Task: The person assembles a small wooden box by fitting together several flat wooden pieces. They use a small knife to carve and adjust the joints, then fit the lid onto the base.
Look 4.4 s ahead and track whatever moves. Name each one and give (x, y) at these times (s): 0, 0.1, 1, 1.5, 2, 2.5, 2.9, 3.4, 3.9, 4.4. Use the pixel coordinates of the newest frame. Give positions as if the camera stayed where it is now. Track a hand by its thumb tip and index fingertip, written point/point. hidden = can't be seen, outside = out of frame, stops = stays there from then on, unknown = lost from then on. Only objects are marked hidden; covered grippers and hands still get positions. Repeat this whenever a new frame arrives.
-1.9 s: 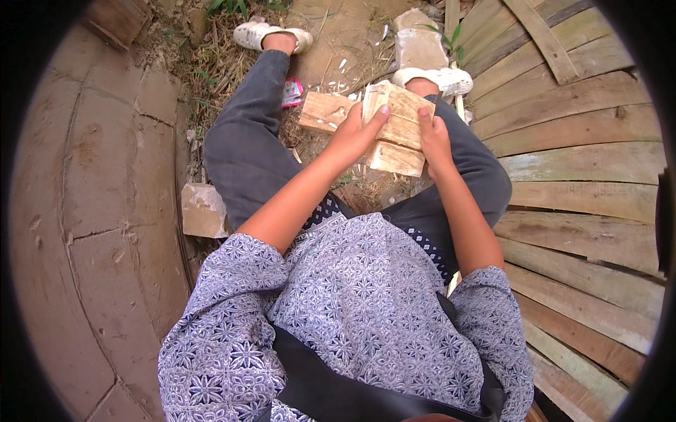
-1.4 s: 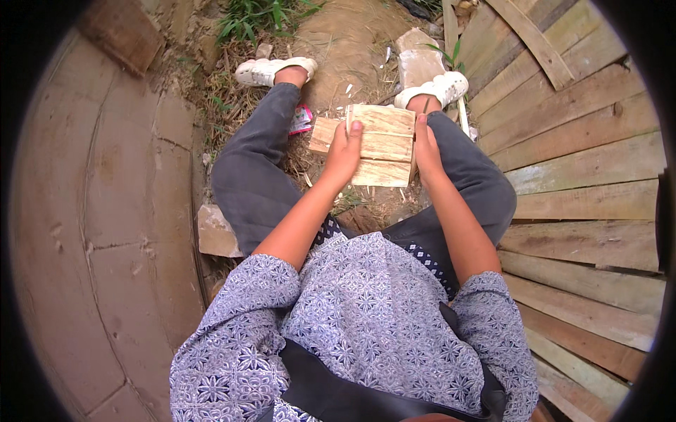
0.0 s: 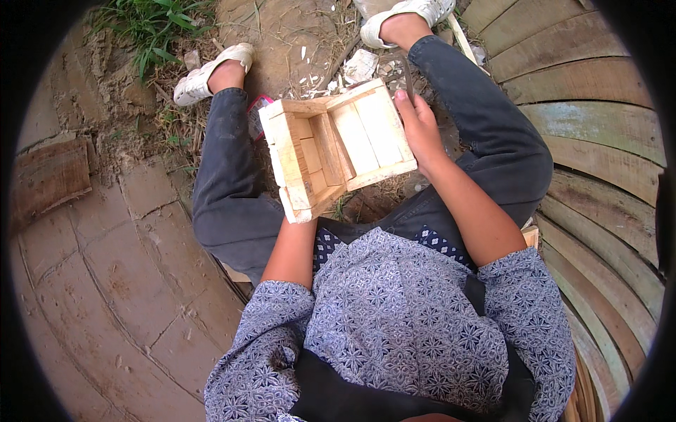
shallow wooden box half with pale back: (368, 135) (367, 136) (377, 134) (390, 128) (353, 142) (326, 126) (324, 122) (316, 114) (312, 109) (310, 114)
shallow wooden box half with three slats: (301, 158) (304, 157) (235, 151) (304, 156) (317, 190) stops
small curved knife with wooden handle: (409, 84) (402, 88) (384, 99) (384, 96) (359, 124) (353, 133) stops
folded piece of sandpaper: hidden hidden (361, 88) (361, 88) (361, 88) (361, 88) (359, 88) (366, 79) (365, 69) (331, 111)
left hand: (291, 141)/(318, 132) (292, 139)/(320, 129) (185, 164)/(213, 138) (304, 150)/(309, 127) (333, 130)/(332, 118) (304, 114)/(295, 103) (311, 109)/(299, 94) (311, 103)/(297, 85) (307, 100)/(292, 78) (310, 98)/(290, 74)
right hand: (394, 96)/(389, 102) (389, 100)/(391, 106) (388, 113)/(402, 113) (409, 106)/(424, 109) (383, 116)/(382, 120) (379, 101)/(381, 87) (367, 86)/(369, 80) (366, 81)/(366, 72) (367, 75)/(370, 72) (332, 117)/(325, 103)

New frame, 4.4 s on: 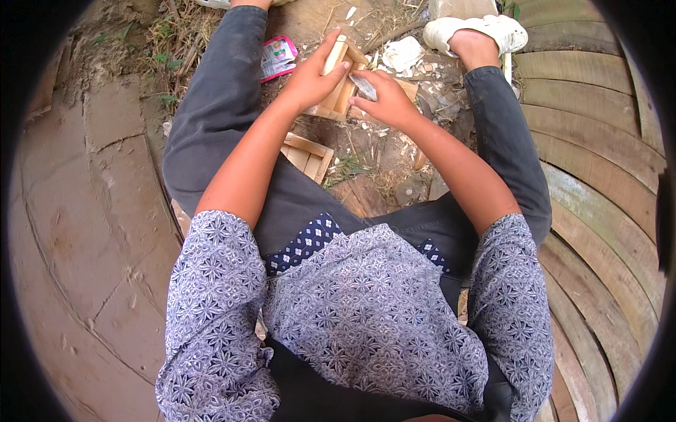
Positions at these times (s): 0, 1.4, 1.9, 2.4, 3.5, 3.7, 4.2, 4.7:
shallow wooden box half with pale back: (340, 80) (356, 92) (360, 84) (377, 72) outside outside (401, 1) (415, 2)
folded piece of sandpaper: (363, 87) (398, 119) (409, 124) (408, 108) (448, 36) (432, 34) (410, 46) (446, 39)
left hand: (349, 64)/(337, 30) (300, 108)/(357, 76) (347, 95)/(354, 71) (372, 99)/(362, 68) (389, 16)/outside (410, 34)/(386, 6) (397, 25)/(378, 5) (414, 36)/(390, 8)
right hand: (358, 92)/(355, 74) (383, 115)/(385, 94) (408, 125)/(401, 99) (413, 118)/(396, 93) (443, 45)/(432, 22) (442, 58)/(426, 23) (423, 82)/(397, 42) (439, 73)/(425, 31)

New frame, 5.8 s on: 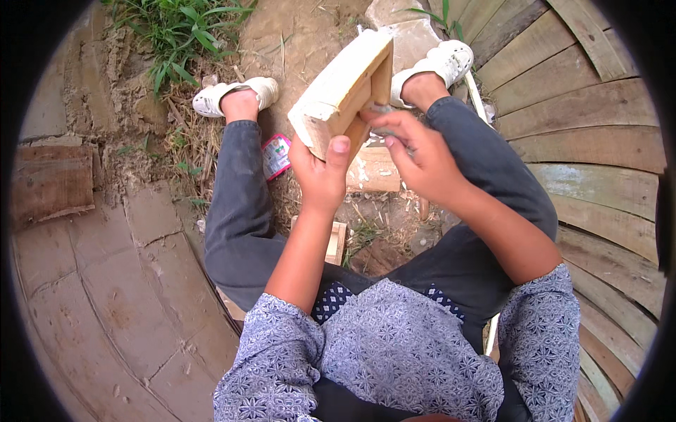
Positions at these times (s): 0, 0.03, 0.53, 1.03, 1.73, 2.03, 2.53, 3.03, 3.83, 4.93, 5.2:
shallow wooden box half with pale back: (341, 93) (342, 91) (344, 97) (348, 99) (350, 96) (353, 94) (356, 89) (355, 89) (358, 93) (361, 97) (373, 93)
folded piece of sandpaper: (382, 119) (383, 121) (398, 140) (386, 119) (382, 143) (398, 109) (396, 109) (391, 125) (400, 118) (400, 117) (397, 124)
left hand: (342, 136)/(322, 104) (343, 137)/(322, 103) (341, 139)/(324, 105) (348, 138)/(332, 108) (350, 132)/(335, 105) (350, 132)/(333, 105) (360, 134)/(341, 107) (363, 134)/(343, 108) (360, 127)/(344, 110) (362, 123)/(347, 111) (372, 123)/(360, 108)
right hand: (388, 140)/(375, 121) (389, 139)/(376, 118) (385, 137)/(376, 122) (380, 134)/(377, 129) (375, 149)/(373, 145) (377, 142)/(377, 146) (386, 131)/(379, 133) (387, 128)/(378, 114) (387, 143)/(385, 145) (381, 149)/(376, 149) (398, 137)/(397, 147)

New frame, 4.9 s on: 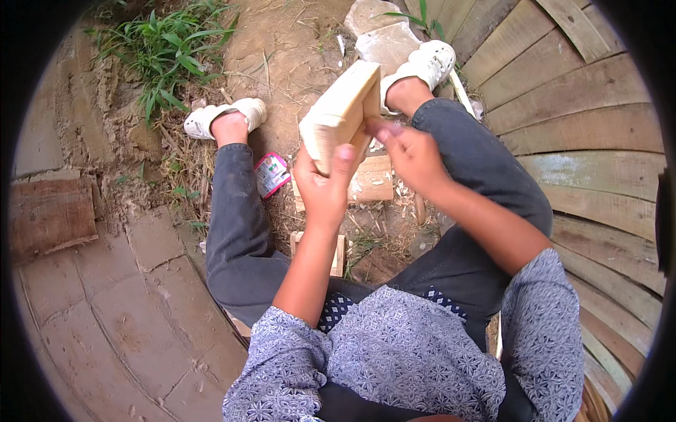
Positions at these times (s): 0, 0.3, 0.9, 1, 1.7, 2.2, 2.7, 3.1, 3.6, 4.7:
shallow wooden box half with pale back: (342, 114) (354, 109) (328, 120) (335, 126) (376, 222) (335, 209) (346, 216) (290, 203) (355, 216) (356, 232)
folded piece of sandpaper: (384, 129) (384, 136) (424, 140) (416, 152) (419, 184) (439, 171) (411, 183) (385, 202) hidden (384, 211)
left hand: (345, 141)/(331, 128) (354, 141)/(343, 125) (288, 218)/(276, 133) (315, 250)/(281, 145) (382, 288)/(335, 222) (349, 256)/(315, 214) (367, 259)/(356, 225) (252, 225)/(274, 198) (331, 218)/(294, 196) (340, 218)/(357, 203)
right hand: (368, 164)/(364, 163) (385, 149)/(385, 158) (437, 117)/(419, 140) (431, 132)/(407, 149) (429, 173)/(407, 164) (436, 201)/(432, 169) (395, 197)/(378, 173) (396, 193)/(388, 203) (380, 202)/(377, 193) (367, 223)/(367, 186)

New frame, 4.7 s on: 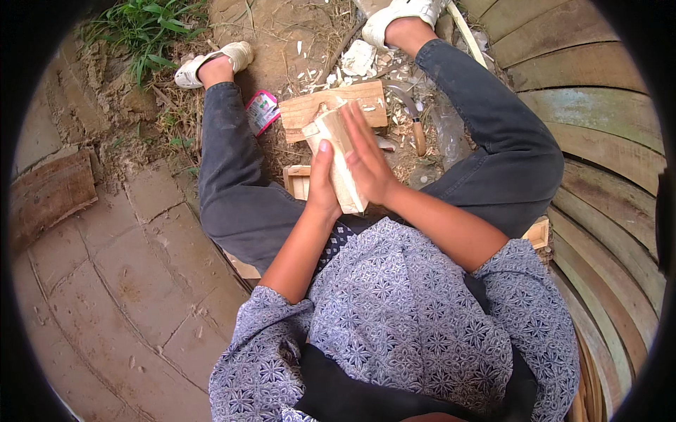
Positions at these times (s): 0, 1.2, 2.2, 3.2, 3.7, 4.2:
shallow wooden box half with pale back: (338, 156) (341, 133) (325, 119) (331, 114) (338, 115) (332, 120)
small curved knife with wooden handle: (415, 119) (411, 116) (375, 125) (367, 123) (371, 119) (367, 125)
left hand: (318, 141)/(341, 128) (320, 120)/(326, 121) (314, 113)/(294, 101) (317, 115)/(318, 101) (338, 127)/(320, 108) (342, 126)/(317, 120)
right hand: (348, 145)/(348, 108) (409, 126)/(421, 119) (385, 139)/(384, 124) (369, 138)/(367, 124) (371, 134)/(367, 122) (370, 145)/(366, 128)

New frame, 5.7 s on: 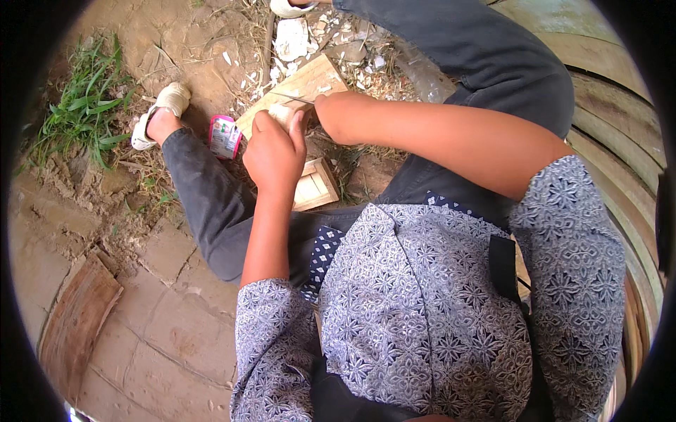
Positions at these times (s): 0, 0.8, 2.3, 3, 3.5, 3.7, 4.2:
right hand: (341, 125)/(337, 115) (346, 125)/(342, 118) (349, 122)/(347, 120) (345, 121)/(348, 122) (340, 113)/(343, 111) (348, 116)/(353, 116) (339, 117)/(338, 115)

